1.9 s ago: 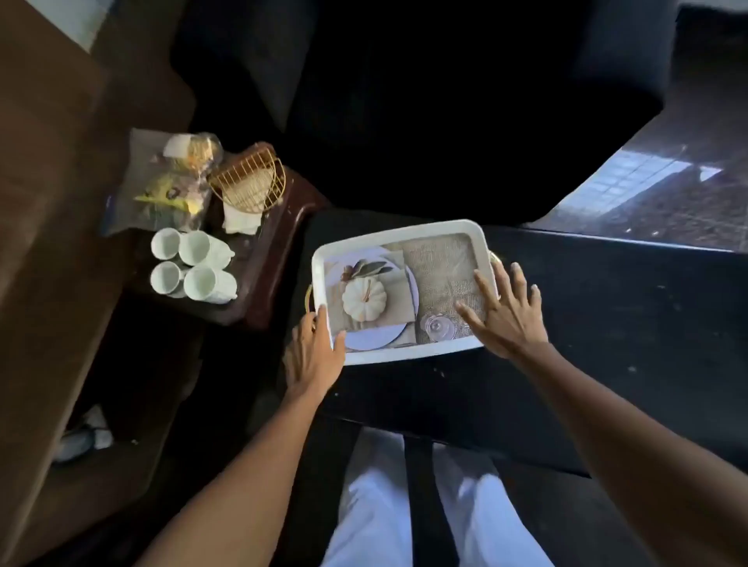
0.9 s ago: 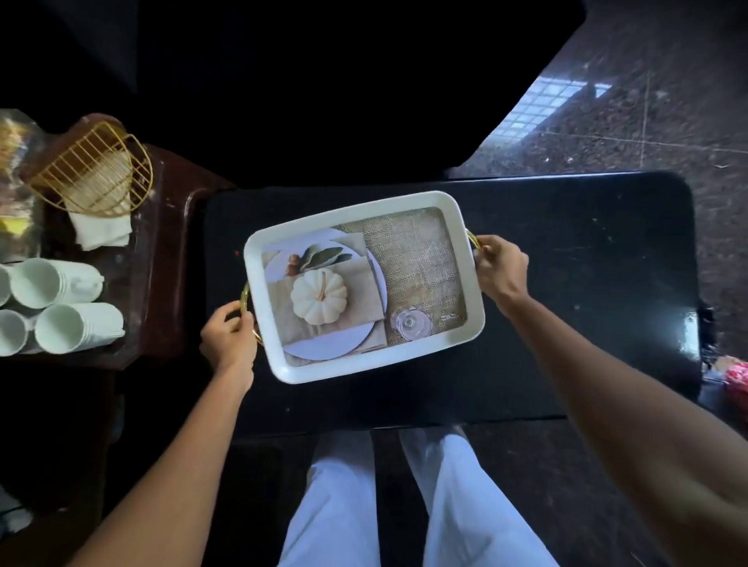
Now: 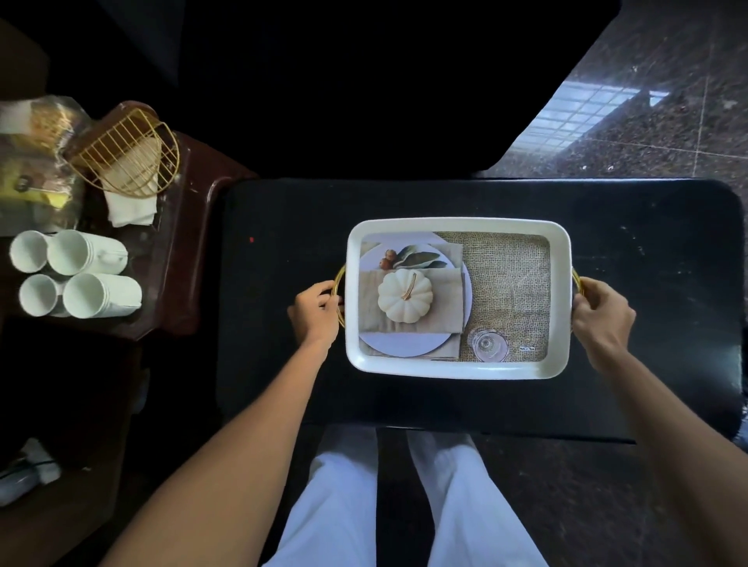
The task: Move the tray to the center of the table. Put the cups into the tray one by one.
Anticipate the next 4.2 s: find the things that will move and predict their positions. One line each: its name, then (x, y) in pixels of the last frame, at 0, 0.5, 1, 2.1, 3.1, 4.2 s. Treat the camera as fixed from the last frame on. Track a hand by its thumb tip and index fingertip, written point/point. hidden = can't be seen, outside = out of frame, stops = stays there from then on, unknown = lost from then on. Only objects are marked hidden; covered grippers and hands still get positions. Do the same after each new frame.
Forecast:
white tray with gold handles: (458, 298) (483, 295) stops
tall white mug: (99, 295) (99, 295) (99, 295) (107, 299) (378, 338) (380, 343)
left hand: (333, 299)/(332, 283) (330, 295)/(328, 280) (83, 337)/(88, 324) (68, 322)/(79, 312) (347, 343)/(353, 336) (347, 344)/(352, 338)
right hand: (579, 296)/(574, 283) (575, 327)/(572, 320) (287, 324)/(281, 317) (126, 314)/(126, 304) (401, 350)/(395, 340) (404, 357)/(401, 337)

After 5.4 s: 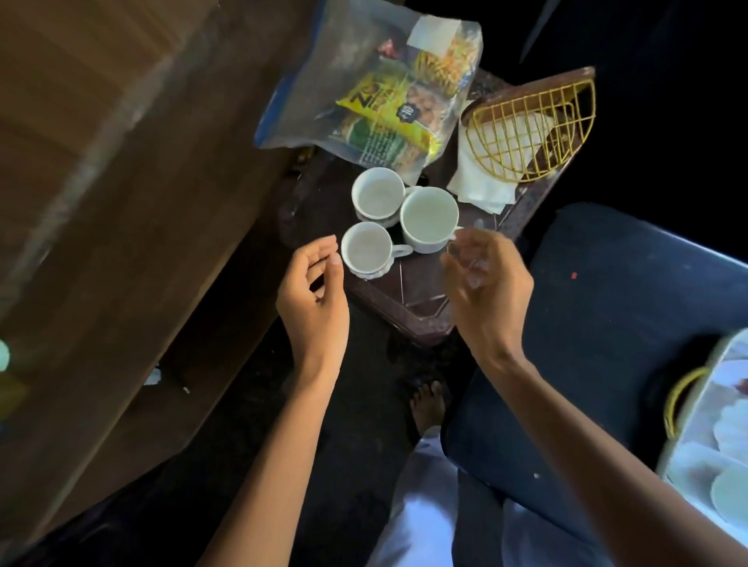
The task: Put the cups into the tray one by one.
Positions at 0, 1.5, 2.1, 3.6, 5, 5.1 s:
tall white mug: (429, 219) (638, 349) outside (731, 424) stops
small white patterned cup: (368, 250) (368, 250) (368, 250) (368, 250) (385, 267) (405, 279)
left hand: (330, 257)/(332, 243) (628, 335)/(626, 316) outside (625, 408)/(646, 393) (350, 265)/(362, 256) (366, 274)/(381, 264)
right hand: (448, 256)/(458, 235) (694, 377)/(691, 367) outside outside (425, 274)/(418, 258) (441, 290)/(437, 270)

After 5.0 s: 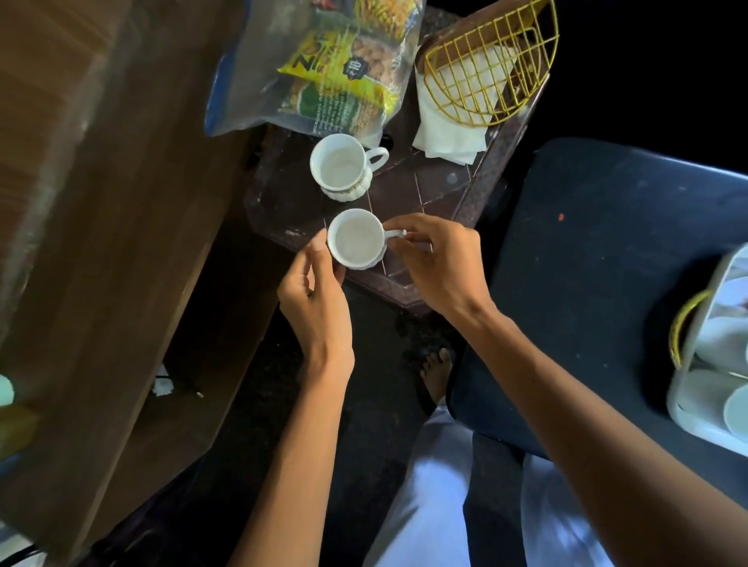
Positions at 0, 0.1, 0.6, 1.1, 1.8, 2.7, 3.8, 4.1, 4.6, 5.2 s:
small white patterned cup: (356, 238) (378, 247) (629, 344) outside outside outside stops
small white patterned cup: (341, 166) (341, 166) (341, 166) (341, 166) (341, 166) (341, 166) (341, 166) (347, 176) (431, 227) (741, 346)
left hand: (316, 242)/(329, 231) (333, 248)/(349, 235) (596, 345)/(607, 329) outside outside (708, 391)/(701, 370) (307, 187)/(302, 172) (314, 184)/(317, 174) (393, 230)/(410, 220) (709, 339)/(734, 325)
right hand: (398, 239)/(388, 224) (416, 252)/(410, 232) (683, 361)/(681, 352) outside outside outside (386, 175)/(383, 143) (387, 167)/(389, 157) (476, 223)/(475, 224) outside

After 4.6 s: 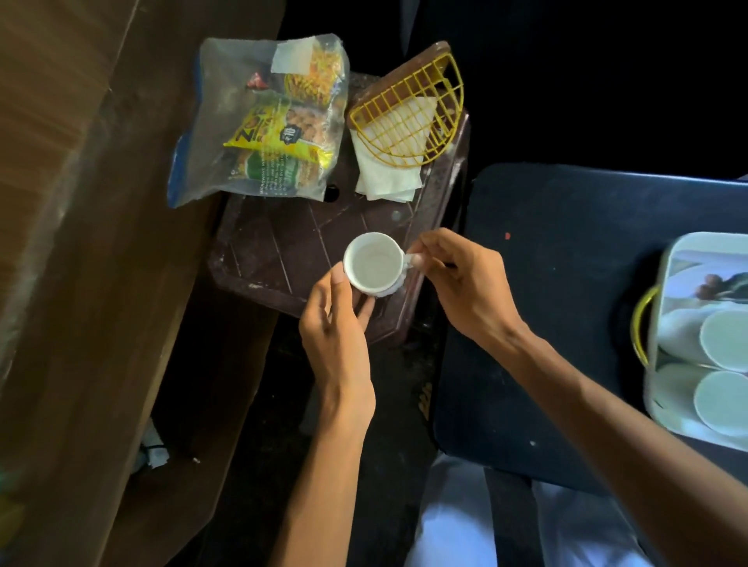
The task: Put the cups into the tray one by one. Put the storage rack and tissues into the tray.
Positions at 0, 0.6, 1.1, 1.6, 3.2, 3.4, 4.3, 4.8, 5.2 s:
small white patterned cup: (375, 264) (684, 340) outside outside hidden hidden hidden outside outside
gold wire rack with wooden base: (408, 106) (408, 106) (408, 106) (408, 106) (408, 106) (408, 106) (436, 75) (563, 226) outside
left hand: (334, 273)/(351, 261) (634, 336)/(656, 319) outside outside unknown
right hand: (414, 255)/(414, 256) (738, 351)/(743, 352) outside outside unknown

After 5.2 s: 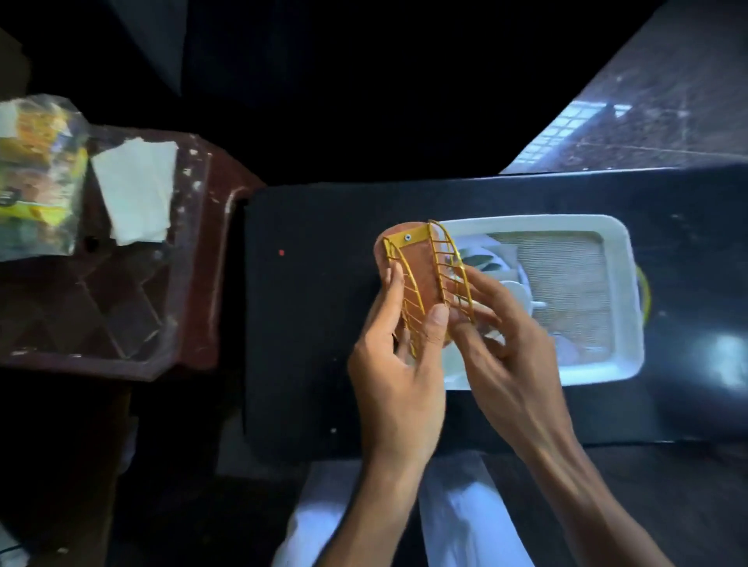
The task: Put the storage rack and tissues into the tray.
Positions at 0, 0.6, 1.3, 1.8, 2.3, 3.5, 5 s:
gold wire rack with wooden base: (421, 284) (621, 309) (601, 313) (582, 313) stops
white paper tissues: (137, 191) (137, 191) (137, 191) (137, 191) (137, 191) (139, 184) (419, 293)
left hand: (439, 307)/(408, 266) (607, 270)/(600, 277) (587, 274)/(586, 285) (529, 274)/(504, 242) (207, 263)/(192, 235) (129, 204)/(134, 196) (393, 264)/(389, 269)
right hand: (449, 316)/(448, 271) (701, 290)/(654, 283) (666, 292)/(623, 292) (582, 288)/(588, 257) (303, 283)/(317, 216) (140, 253)/(159, 222) (452, 302)/(448, 287)

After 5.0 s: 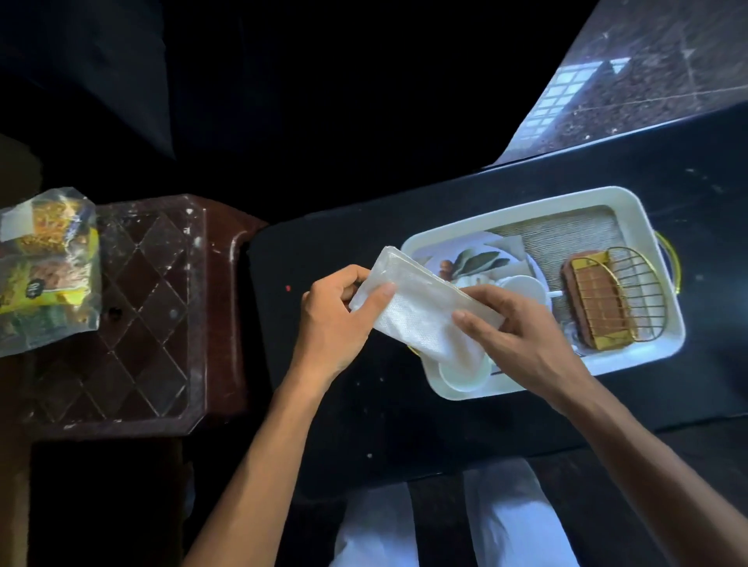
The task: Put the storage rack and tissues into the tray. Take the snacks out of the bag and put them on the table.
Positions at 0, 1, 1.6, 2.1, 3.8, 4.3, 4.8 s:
white paper tissues: (423, 309) (629, 290) (621, 289) stops
clear zip bag of snacks: (47, 271) (47, 271) (47, 271) (47, 271) hidden (267, 531) outside
left hand: (390, 284)/(388, 290) (607, 247)/(606, 244) (568, 255)/(573, 225) (361, 306)/(342, 265) unknown
right hand: (458, 312)/(451, 297) (656, 325)/(670, 308) (631, 301)/(634, 282) (391, 314)/(411, 254) (15, 299)/(45, 321) (77, 521)/(142, 496) unknown

